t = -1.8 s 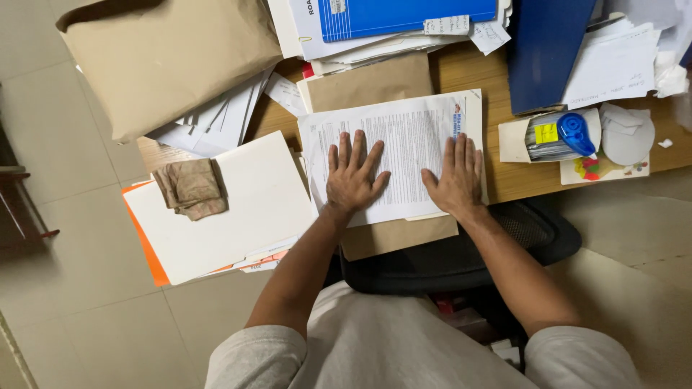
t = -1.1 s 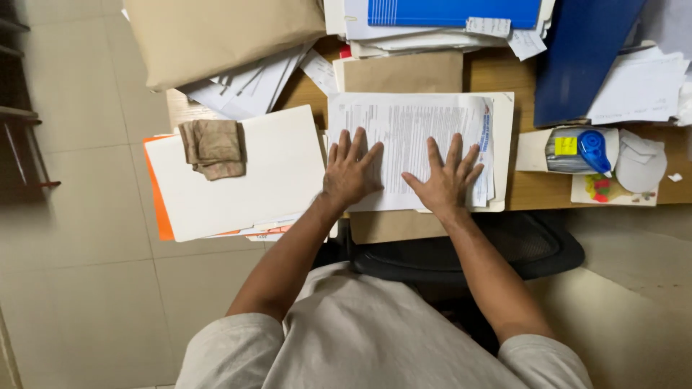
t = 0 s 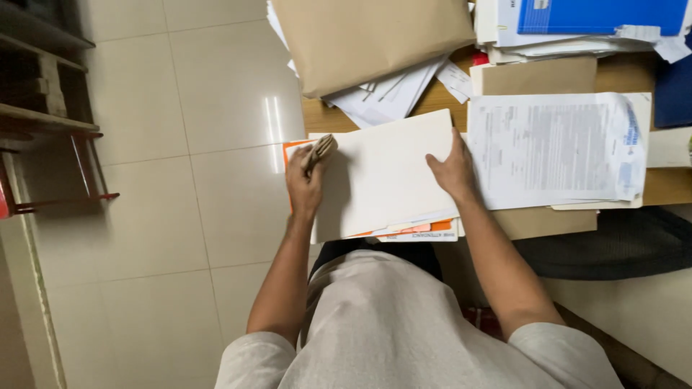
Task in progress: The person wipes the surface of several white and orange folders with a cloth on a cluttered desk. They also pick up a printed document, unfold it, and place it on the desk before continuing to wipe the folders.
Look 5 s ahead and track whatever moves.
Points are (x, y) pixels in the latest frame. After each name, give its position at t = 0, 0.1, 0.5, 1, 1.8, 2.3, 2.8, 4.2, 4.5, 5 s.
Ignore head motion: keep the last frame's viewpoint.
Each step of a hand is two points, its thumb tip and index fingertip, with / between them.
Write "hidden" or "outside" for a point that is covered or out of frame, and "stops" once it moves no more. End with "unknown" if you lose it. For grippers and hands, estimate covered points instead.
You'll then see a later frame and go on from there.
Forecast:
brown cloth: (319, 151) (311, 158) (307, 163) (311, 163) (281, 161) (284, 160) (351, 181) (424, 161) (448, 161) (414, 181)
white folder: (384, 177) (382, 177) (383, 179) (381, 187) (394, 188) (387, 188) (375, 190) (357, 181) (362, 181) (369, 180)
left hand: (318, 163)/(311, 152) (305, 165)/(299, 152) (293, 165)/(289, 153) (294, 164)/(285, 152) (262, 163)/(273, 152) (268, 161)/(273, 151) (356, 206)/(353, 172) (437, 174)/(434, 140) (458, 169)/(461, 136) (427, 207)/(435, 176)
right hand: (426, 157)/(456, 127) (426, 155)/(455, 127) (436, 152)/(469, 125) (438, 173)/(439, 149) (468, 189)/(475, 166) (447, 211)/(446, 187) (434, 212)/(434, 193) (424, 207)/(427, 183) (427, 207)/(430, 182) (484, 196)/(439, 177)

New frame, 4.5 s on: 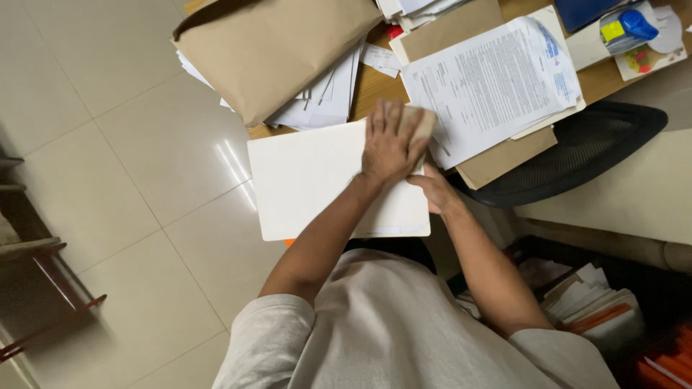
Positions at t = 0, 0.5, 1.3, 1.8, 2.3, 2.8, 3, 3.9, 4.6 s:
brown cloth: (409, 130) (386, 161) (382, 173) (417, 156) (398, 134) (338, 139) (422, 174) (430, 135) (377, 130)
white folder: (338, 179) (344, 176) (350, 181) (365, 180) (395, 174) (414, 170) (413, 166) (406, 161) (426, 148)
left hand: (420, 133)/(411, 102) (407, 179)/(403, 148) (393, 180)/(381, 157) (421, 172)/(417, 141) (411, 147)/(405, 119) (350, 139)/(333, 125) (416, 178)/(410, 153) (438, 151)/(441, 126) (382, 144)/(369, 125)
right hand: (407, 180)/(400, 156) (454, 149)/(407, 148) (422, 167)/(405, 166) (427, 177)/(427, 159) (454, 166)/(448, 153) (471, 160)/(462, 146) (468, 156)/(458, 143) (465, 146)/(454, 128) (492, 148)/(489, 129)

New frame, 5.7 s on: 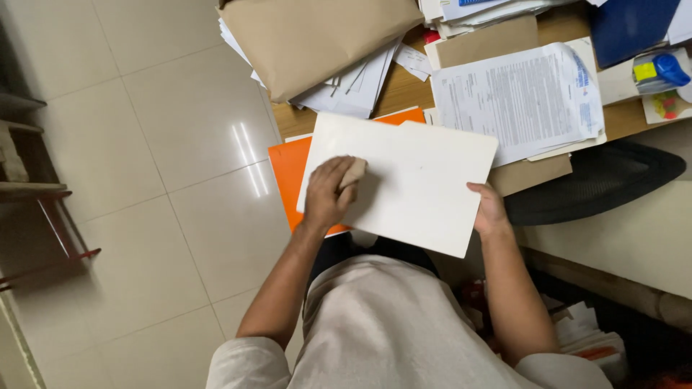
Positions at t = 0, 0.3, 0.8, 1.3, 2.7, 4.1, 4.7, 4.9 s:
brown cloth: (350, 173) (400, 192) (407, 143) (440, 135) (374, 205) (405, 169) (419, 208) (371, 149)
white folder: (397, 182) (389, 189) (396, 187) (400, 186) (409, 181) (375, 176) stops
left hand: (356, 187)/(356, 163) (413, 202)/(408, 174) (445, 155)/(439, 134) (471, 155)/(476, 131) (400, 214)/(400, 193) (415, 189)/(423, 163) (412, 219)/(429, 198) (388, 165)/(395, 141)
right hand: (471, 183)/(457, 169) (455, 191)/(449, 176) (459, 185)/(451, 171) (465, 178)/(457, 165) (470, 180)/(460, 165) (467, 165)/(439, 159) (444, 173)/(437, 163) (442, 176)/(435, 167)

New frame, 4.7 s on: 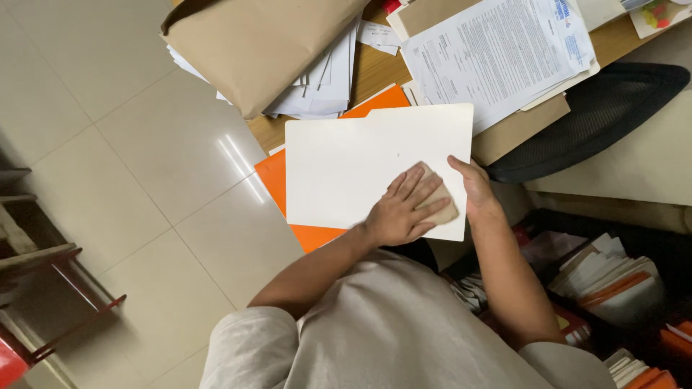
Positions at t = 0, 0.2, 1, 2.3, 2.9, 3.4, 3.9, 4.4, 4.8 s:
brown cloth: (430, 194) (364, 145) (360, 149) (326, 161) (378, 145) stops
white folder: (378, 173) (379, 176) (400, 182) (495, 124) (436, 79) (490, 69) (494, 67) (505, 70) (509, 73)
left hand: (428, 216)/(441, 190) (389, 164)/(390, 137) (370, 164)/(368, 137) (367, 144)/(357, 134) (380, 120)/(358, 113) (439, 103)/(419, 106) (448, 100)/(417, 105) (451, 102)/(420, 98) (451, 97)/(426, 100)
right hand: (450, 159)/(440, 148) (449, 162)/(438, 152) (476, 160)/(462, 153) (682, 96)/(595, 103) (590, 24)/(583, 21) (571, 11)/(559, 16) (557, 29)/(576, 6) (564, 34)/(565, 34) (567, 40)/(562, 39)

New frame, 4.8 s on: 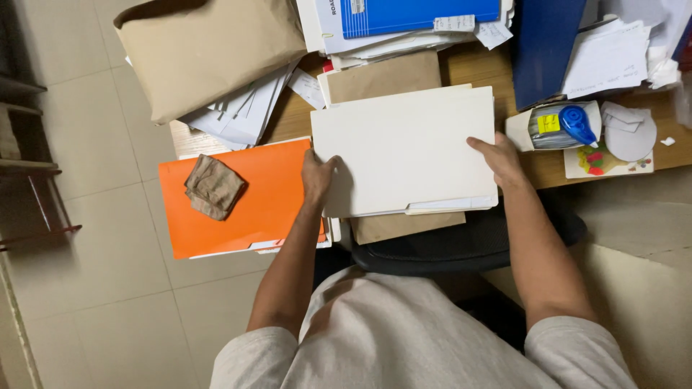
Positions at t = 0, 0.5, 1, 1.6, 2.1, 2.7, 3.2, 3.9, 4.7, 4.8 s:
white folder: (404, 152) (405, 155) (402, 156) (419, 197) (446, 208) (437, 201) (421, 206) (332, 167) (333, 186) (325, 179)
stained cream folder: (454, 88) (454, 88) (454, 88) (454, 88) (412, 111) (382, 58) (397, 100) (421, 162) (416, 168) (412, 164)
left hand: (337, 157)/(320, 152) (337, 160)/(321, 154) (335, 160)/(315, 155) (333, 173)/(325, 162) (379, 132)/(366, 78) (341, 62)/(333, 36) (333, 92)/(334, 59) (384, 134)/(379, 102) (338, 157)/(320, 143) (327, 154)/(307, 141)
right hand: (468, 140)/(471, 135) (467, 141)/(474, 138) (464, 142)/(482, 135) (488, 210)/(485, 187) (522, 220)/(517, 198) (513, 202)/(502, 180) (471, 149)/(460, 144) (469, 158)/(470, 140) (470, 153)/(481, 131) (466, 151)/(493, 122)

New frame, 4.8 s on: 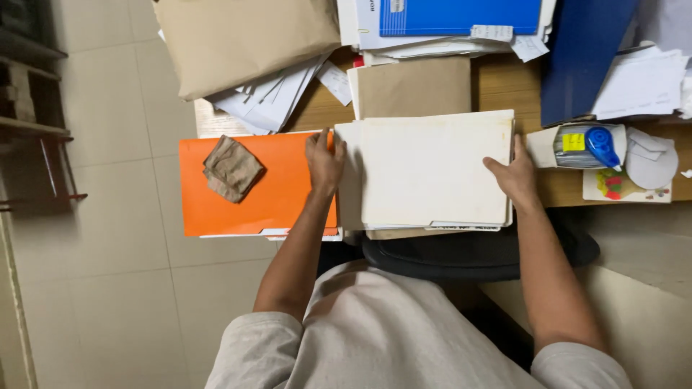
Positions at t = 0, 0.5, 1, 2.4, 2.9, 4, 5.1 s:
brown cloth: (232, 169) (216, 165) (155, 162) (138, 159) (112, 179) (112, 184) (174, 154)
orange folder: (257, 185) (257, 185) (249, 178) (240, 184) (229, 191) (220, 190) (288, 181)
left hand: (346, 146)/(327, 132) (255, 180)/(231, 154) (212, 169)/(176, 147) (186, 159)/(164, 146) (163, 172)/(166, 157) (155, 180)/(156, 161) (247, 164)/(229, 136)
right hand: (485, 160)/(514, 135) (338, 203)/(342, 189) (306, 192)/(334, 168) (290, 185)/(311, 174) (294, 190)/(314, 174) (276, 189)/(283, 176) (348, 198)/(342, 186)

